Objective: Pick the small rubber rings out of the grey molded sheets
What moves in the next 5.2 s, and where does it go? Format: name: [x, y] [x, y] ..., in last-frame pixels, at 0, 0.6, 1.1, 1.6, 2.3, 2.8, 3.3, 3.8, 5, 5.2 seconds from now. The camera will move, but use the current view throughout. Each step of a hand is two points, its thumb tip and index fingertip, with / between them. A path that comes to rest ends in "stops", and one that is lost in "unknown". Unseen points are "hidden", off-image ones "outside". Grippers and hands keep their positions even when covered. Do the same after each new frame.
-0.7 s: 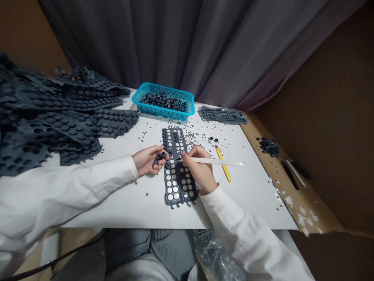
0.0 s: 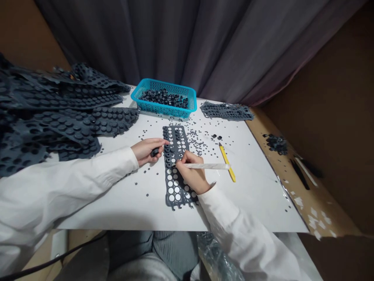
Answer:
white pen-like tool: [205, 166] [203, 166] [203, 167] [205, 165] [202, 164] [200, 168] [200, 167] [200, 168] [211, 149] [205, 152]
handful of small rubber rings: [155, 151] [159, 154] [156, 148] [152, 143] [161, 153] [161, 151] [160, 151] [159, 152] [156, 149] [154, 148]
left hand: [164, 142]/[167, 144] [172, 163]/[170, 161] [171, 168]/[170, 170] [162, 140]/[158, 141] [167, 161]/[171, 158] [169, 159]/[168, 160] [168, 162]/[170, 163] [170, 158]/[169, 161] [164, 143]/[164, 148] [158, 143]/[163, 146]
right hand: [179, 161]/[185, 167] [178, 161]/[184, 167] [178, 162]/[185, 168] [179, 159]/[184, 165] [177, 156]/[183, 163] [177, 158]/[183, 165] [177, 158]/[183, 165] [176, 159]/[183, 165] [182, 138]/[188, 145] [179, 145]/[185, 152]

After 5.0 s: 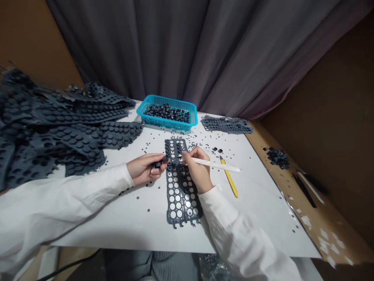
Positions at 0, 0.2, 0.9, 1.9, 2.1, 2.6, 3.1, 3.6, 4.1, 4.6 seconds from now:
white pen-like tool: [213, 164] [207, 166] [200, 168] [199, 168] [201, 167] [197, 167] [199, 168] [198, 168] [197, 169] [196, 153]
handful of small rubber rings: [159, 163] [157, 162] [163, 162] [155, 142] [155, 149] [157, 155] [156, 150] [155, 145] [154, 140] [154, 148]
left hand: [167, 157]/[167, 162] [161, 157]/[166, 159] [171, 169]/[173, 166] [167, 148]/[165, 148] [164, 145]/[162, 147] [167, 149]/[166, 151] [172, 156]/[171, 156] [170, 165]/[171, 164] [165, 144]/[163, 145] [160, 148]/[162, 144]
right hand: [184, 151]/[190, 159] [181, 159]/[187, 165] [178, 165]/[183, 170] [178, 166]/[183, 170] [179, 161]/[184, 167] [177, 160]/[182, 167] [178, 159]/[182, 167] [178, 162]/[182, 168] [178, 162]/[183, 168] [178, 153]/[182, 157]

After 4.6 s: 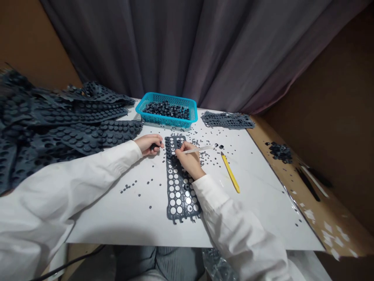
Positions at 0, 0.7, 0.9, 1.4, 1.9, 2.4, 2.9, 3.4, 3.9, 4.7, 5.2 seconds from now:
handful of small rubber rings: [154, 146] [166, 152] [163, 147] [156, 143] [165, 150] [162, 142] [161, 142] [165, 145] [162, 138] [157, 126] [167, 104]
left hand: [160, 146]/[162, 142] [171, 159]/[171, 158] [171, 151]/[169, 150] [164, 141]/[163, 142] [168, 154]/[172, 153] [171, 147]/[170, 147] [171, 146]/[170, 147] [166, 150]/[170, 149] [168, 150]/[168, 151] [168, 126]/[166, 128] [174, 106]/[175, 105]

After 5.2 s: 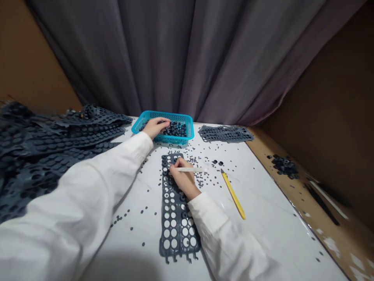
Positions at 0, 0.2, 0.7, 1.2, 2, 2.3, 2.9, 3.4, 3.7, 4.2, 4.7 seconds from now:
white pen-like tool: [191, 169] [192, 170] [191, 169] [194, 168] [195, 172] [200, 168] [190, 167] [190, 170] [189, 169] [193, 167] [188, 158]
left hand: [169, 125]/[171, 123] [172, 127]/[173, 119] [166, 130]/[168, 127] [175, 128]/[176, 127] [171, 126]/[172, 123] [167, 157]/[170, 156] [164, 165]/[165, 166] [165, 166]/[164, 166] [165, 166]/[164, 169] [162, 147]/[163, 149] [161, 160]/[165, 159]
right hand: [172, 166]/[177, 171] [173, 164]/[178, 170] [173, 165]/[177, 171] [174, 163]/[179, 169] [169, 168]/[175, 176] [177, 160]/[180, 168] [171, 161]/[175, 168] [171, 163]/[174, 170] [171, 163]/[175, 169] [173, 157]/[176, 164] [171, 157]/[176, 161]

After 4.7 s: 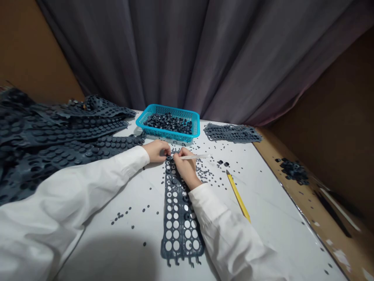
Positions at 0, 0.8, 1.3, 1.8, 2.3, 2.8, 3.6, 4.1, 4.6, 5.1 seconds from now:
white pen-like tool: [194, 157] [192, 157] [195, 158] [193, 157] [193, 159] [194, 159] [193, 159] [193, 163] [201, 174] [220, 152]
small dark rubber ring: hidden hidden hidden hidden hidden hidden [180, 132] [182, 137] [184, 136] [178, 120]
left hand: [165, 157]/[169, 156] [168, 160]/[167, 163] [164, 138]/[166, 140] [167, 150]/[169, 150] [167, 155]/[168, 156] [171, 138]/[169, 140] [183, 129]/[179, 138] [182, 134]/[181, 142] [179, 133]/[172, 147] [179, 113]/[181, 124]
right hand: [176, 154]/[181, 159] [176, 155]/[180, 160] [176, 151]/[180, 158] [174, 150]/[179, 157] [174, 152]/[178, 158] [175, 152]/[178, 158] [175, 149]/[179, 156] [185, 142]/[194, 140] [183, 142]/[202, 145] [199, 134]/[211, 138]

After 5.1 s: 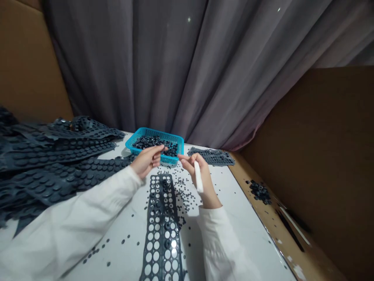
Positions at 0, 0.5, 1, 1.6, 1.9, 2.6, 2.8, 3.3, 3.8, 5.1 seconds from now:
white pen-like tool: [198, 176] [174, 190] [166, 185] [232, 126] [241, 153] [219, 195] outside [148, 229] [167, 215] [141, 274]
perforated grey rubber sheet: [162, 221] [163, 222] [162, 225] [206, 150] [214, 154] [210, 156] stops
grey molded sheet filled with rings: [98, 172] [98, 172] [98, 172] [98, 172] [98, 172] [101, 173] [100, 179] [99, 197] [118, 221] [170, 210]
left hand: [166, 142]/[167, 150] [163, 184]/[158, 186] [152, 223]/[155, 207] [199, 162]/[194, 162] [205, 146]/[204, 142] [110, 177]/[113, 165] [106, 182]/[108, 173] [112, 190]/[116, 185] [124, 211]/[126, 199] unknown
right hand: [182, 161]/[191, 164] [172, 181]/[174, 178] [171, 177]/[172, 174] [233, 126]/[237, 121] [245, 147]/[248, 146] [210, 182]/[216, 182] [170, 273]/[173, 264] [134, 225]/[152, 213] [151, 204]/[167, 198] [149, 249]/[150, 244]

